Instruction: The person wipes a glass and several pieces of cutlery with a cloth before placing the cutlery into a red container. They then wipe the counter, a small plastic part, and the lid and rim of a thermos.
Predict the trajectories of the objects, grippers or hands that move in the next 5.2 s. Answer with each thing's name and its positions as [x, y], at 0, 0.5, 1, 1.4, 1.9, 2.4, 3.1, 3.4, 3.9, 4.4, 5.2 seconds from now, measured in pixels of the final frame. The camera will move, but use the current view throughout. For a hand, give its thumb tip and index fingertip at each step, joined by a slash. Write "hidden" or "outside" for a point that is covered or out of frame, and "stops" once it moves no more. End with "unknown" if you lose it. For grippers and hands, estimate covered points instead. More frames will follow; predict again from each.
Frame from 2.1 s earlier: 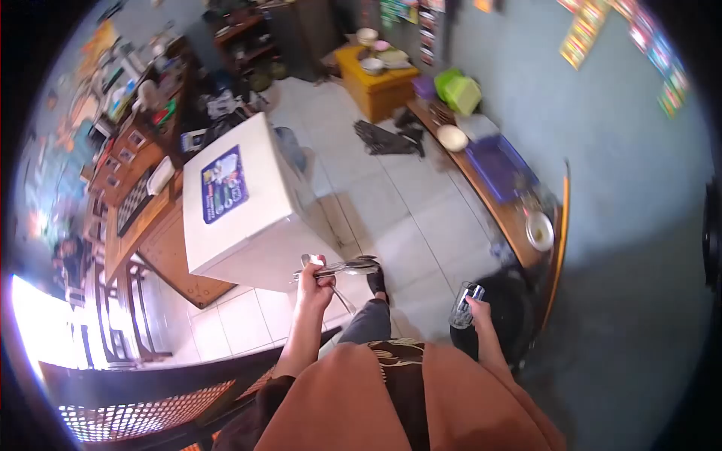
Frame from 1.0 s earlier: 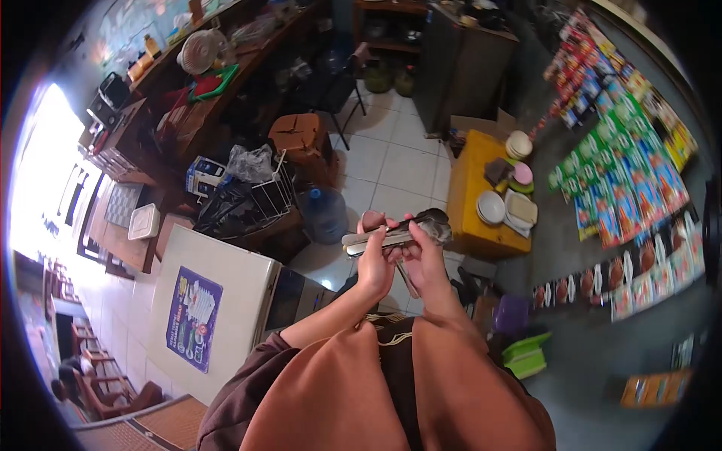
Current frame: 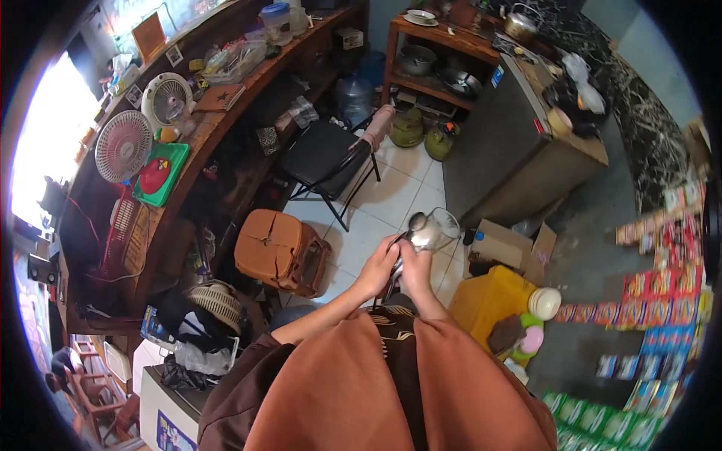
clear glass mug: [439, 229] [373, 132] [334, 101] [345, 101] [353, 89] [353, 88] [352, 90] [379, 81] [428, 96] [433, 90] [344, 81]
bunch of metal spoons and forks: [404, 253] [343, 143] [304, 120] [326, 110] [338, 88] [335, 90] [330, 93] [359, 82] [410, 95] [417, 88] [318, 85]
red and white striped cloth: [378, 126] [378, 126] [378, 126] [378, 126] [378, 126] [378, 126] [381, 130] [413, 125] [444, 115] [442, 104] [364, 78]
left hand: [399, 246]/[398, 235] [355, 147]/[352, 148] [317, 121]/[319, 120] [339, 117]/[334, 117] [347, 87]/[345, 88] [343, 89]/[345, 95] [341, 89]/[345, 97] [368, 81]/[371, 88] [420, 95]/[421, 100] [425, 89]/[427, 93] [329, 82]/[334, 92]
right hand: [402, 241]/[400, 243] [368, 134]/[363, 146] [331, 97]/[321, 110] [340, 93]/[330, 101] [356, 80]/[344, 87] [353, 79]/[349, 93] [382, 113]/[381, 122] [410, 105]/[412, 113] [444, 109]/[442, 108] [443, 101]/[443, 103] [366, 80]/[359, 75]

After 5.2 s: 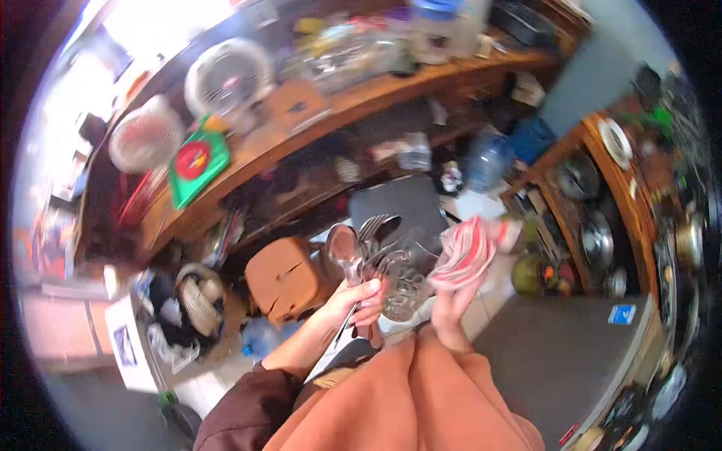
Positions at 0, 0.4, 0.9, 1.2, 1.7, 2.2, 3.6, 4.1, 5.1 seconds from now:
clear glass mug: [404, 288] [267, 290] [316, 353] [292, 340] [330, 348] [324, 338] [324, 326] [334, 329] [514, 314]
bunch of metal spoons and forks: [361, 265] [232, 305] [302, 348] [319, 357] [304, 345] [283, 341] [261, 335] [276, 326] [500, 328]
red and white striped cloth: [467, 253] [339, 302] [319, 312] [307, 318] [352, 332] [341, 322] [348, 306] [342, 293] [526, 321]
left hand: [376, 280]/[375, 296] [247, 312]/[258, 321] [303, 369]/[302, 352] [303, 377]/[300, 362] [312, 368]/[305, 360] [303, 346]/[296, 335] [283, 333]/[289, 320] [292, 333]/[287, 325] [476, 328]/[491, 319]
right hand: [453, 283]/[458, 251] [344, 290]/[337, 282] [343, 345]/[317, 341] [330, 340]/[315, 338] [349, 350]/[325, 353] [331, 339]/[315, 333] [328, 357]/[316, 283] [334, 300]/[309, 301] [520, 333]/[512, 328]

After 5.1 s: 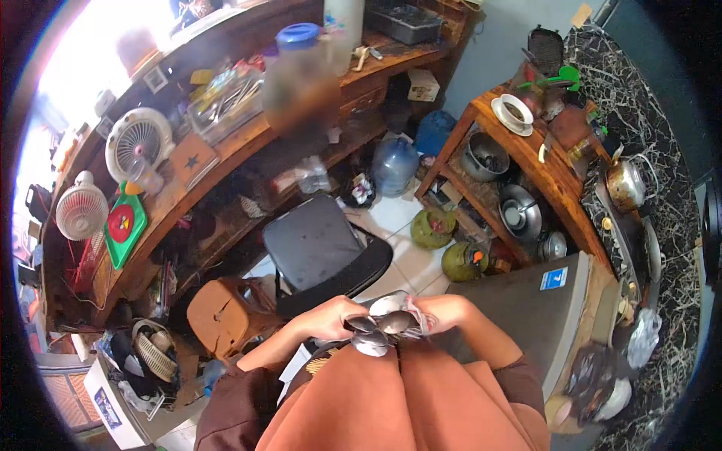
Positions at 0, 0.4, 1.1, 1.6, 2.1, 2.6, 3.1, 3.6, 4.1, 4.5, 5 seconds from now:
clear glass mug: [395, 312] hidden hidden hidden hidden [394, 59] [405, 57] [405, 51] [372, 11] hidden hidden
bunch of metal spoons and forks: [378, 328] [443, 250] [394, 167] [395, 93] [391, 81] [387, 49] [392, 53] [406, 46] [375, 42] [365, 49] [357, 57]
red and white striped cloth: [417, 316] [470, 229] [410, 133] [380, 84] [382, 71] [403, 64] [411, 49] [421, 50] [372, 11] [378, 8] [385, 5]
left hand: [352, 332]/[365, 321] [426, 261]/[435, 249] [382, 176]/[377, 170] [389, 99]/[385, 94] [392, 88]/[387, 84] [394, 53]/[390, 52] [386, 58]/[387, 54] [400, 51]/[400, 45] [382, 41]/[384, 45] [375, 50]/[375, 52] [365, 57]/[364, 58]
right hand: [410, 329]/[402, 325] [462, 237]/[458, 228] [411, 143]/[395, 147] [408, 91]/[391, 91] [405, 85]/[393, 82] [396, 62]/[387, 64] [407, 48]/[401, 51] [415, 51]/[414, 50] [375, 11]/[375, 14] [370, 12]/[373, 14] [386, 2]/[387, 2]

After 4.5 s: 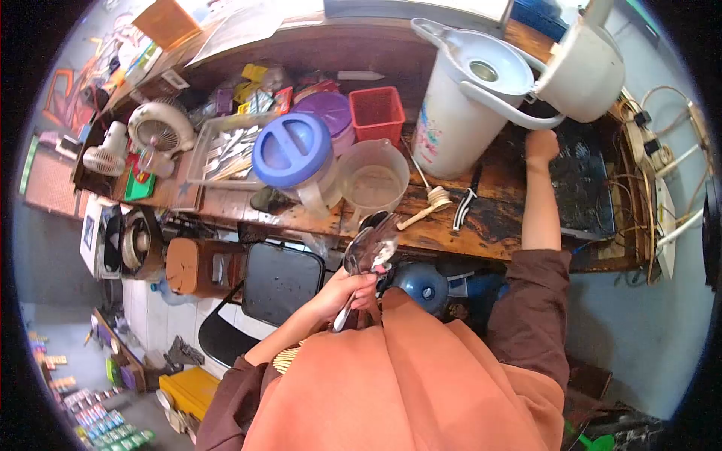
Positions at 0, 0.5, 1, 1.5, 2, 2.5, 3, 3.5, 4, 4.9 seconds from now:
bunch of metal spoons and forks: [367, 257] [333, 265] [300, 275] [302, 263] [290, 259] [283, 258] [274, 267] [282, 260] [290, 256] [291, 255]
red and white striped cloth: [544, 138] [559, 144] [400, 247] [365, 240] [404, 265] [458, 247] [471, 250] [462, 280] [470, 254] [416, 253]
knife with black and white handle: [466, 203] [466, 203] [466, 203] [466, 203] [466, 203] [473, 202] [492, 201] [486, 205] stops
cream plastic thermos spout with tube: [434, 201] [434, 201] [434, 201] [434, 201] [434, 201] [434, 201] [434, 201] [465, 247] [488, 223] [488, 225]
translucent plastic measuring jug: [372, 178] [372, 178] [372, 178] [381, 177] [387, 177] [387, 177] [387, 177] [387, 177] [387, 177] [427, 201]
left hand: [372, 276]/[381, 271] [342, 276]/[352, 270] [309, 276]/[320, 273] [304, 265]/[320, 261] [292, 267]/[308, 268] [285, 269]/[300, 268] [275, 273]/[289, 271] [284, 270]/[297, 269] [293, 265]/[305, 265] [293, 266]/[308, 265]
right hand: [535, 128]/[537, 132] [564, 140]/[566, 139] [405, 237]/[404, 214] [366, 222]/[374, 219] [419, 235]/[425, 228] [472, 225]/[480, 232] [474, 213]/[493, 221] [458, 254]/[474, 250] [480, 226]/[494, 238] [433, 233]/[439, 238]

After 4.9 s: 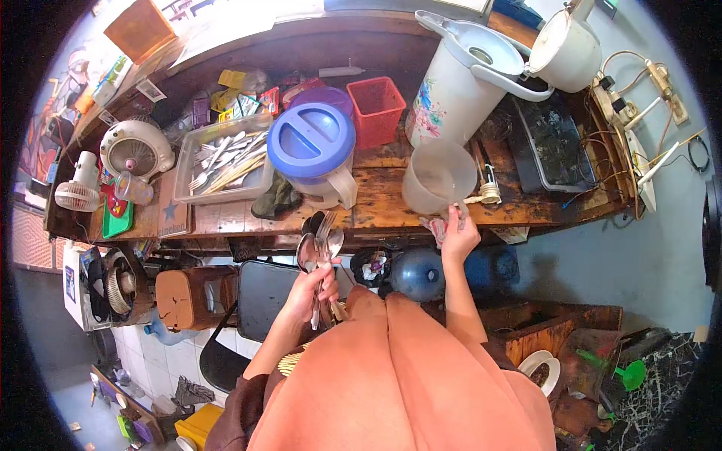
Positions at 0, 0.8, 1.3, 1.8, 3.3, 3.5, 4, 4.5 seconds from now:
bunch of metal spoons and forks: [319, 254] [305, 254] [314, 253] [338, 256] [367, 260] [375, 252] [391, 260] [351, 254]
red and white striped cloth: [437, 229] [412, 220] [394, 214] [387, 243] [461, 207] [420, 233] [437, 227] [419, 269]
translucent plastic measuring jug: [439, 178] [451, 169] stops
red plastic container: [376, 109] [382, 110] [393, 172] stops
metal fork: hidden hidden hidden [360, 254] [413, 246] [422, 233] [433, 250] [435, 232]
left hand: [325, 264]/[338, 260] [312, 266]/[324, 257] [320, 258]/[332, 251] [357, 268]/[353, 265] [384, 277]/[380, 262] [394, 271]/[383, 270] [407, 280]/[396, 280] [376, 261]/[368, 266]
right hand: [451, 207]/[455, 211] [367, 130]/[377, 123] [386, 204]/[400, 182] [393, 242]/[393, 222] [481, 205]/[478, 197] [444, 218]/[435, 207] [457, 207]/[452, 199] [429, 242]/[419, 248]

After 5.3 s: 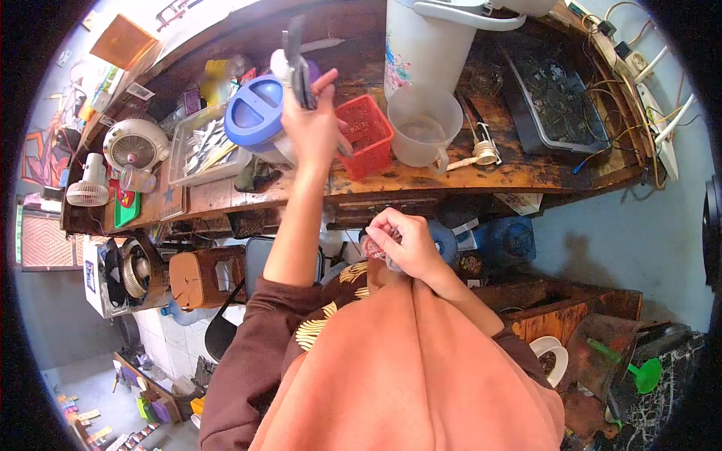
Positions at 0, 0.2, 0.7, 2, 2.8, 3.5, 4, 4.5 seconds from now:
bunch of metal spoons and forks: [297, 79] [312, 80] [307, 82] [321, 187] [360, 221] [344, 214] [346, 215] [353, 219]
red and white striped cloth: [379, 244] [382, 244] hidden hidden [406, 209] [386, 175] [380, 204] [386, 198]
left hand: [328, 84]/[315, 75] [342, 90]/[325, 71] [343, 90]/[327, 78] [332, 191]/[343, 180] [369, 233]/[370, 228] [358, 239]/[358, 226] [358, 239]/[358, 230] [355, 235]/[357, 220]
right hand: [373, 228]/[377, 230] [376, 227]/[379, 229] [371, 201]/[374, 183] [370, 192]/[376, 174] [390, 187]/[400, 192] [369, 181]/[395, 158] [388, 194]/[387, 181] [378, 198]/[377, 193]

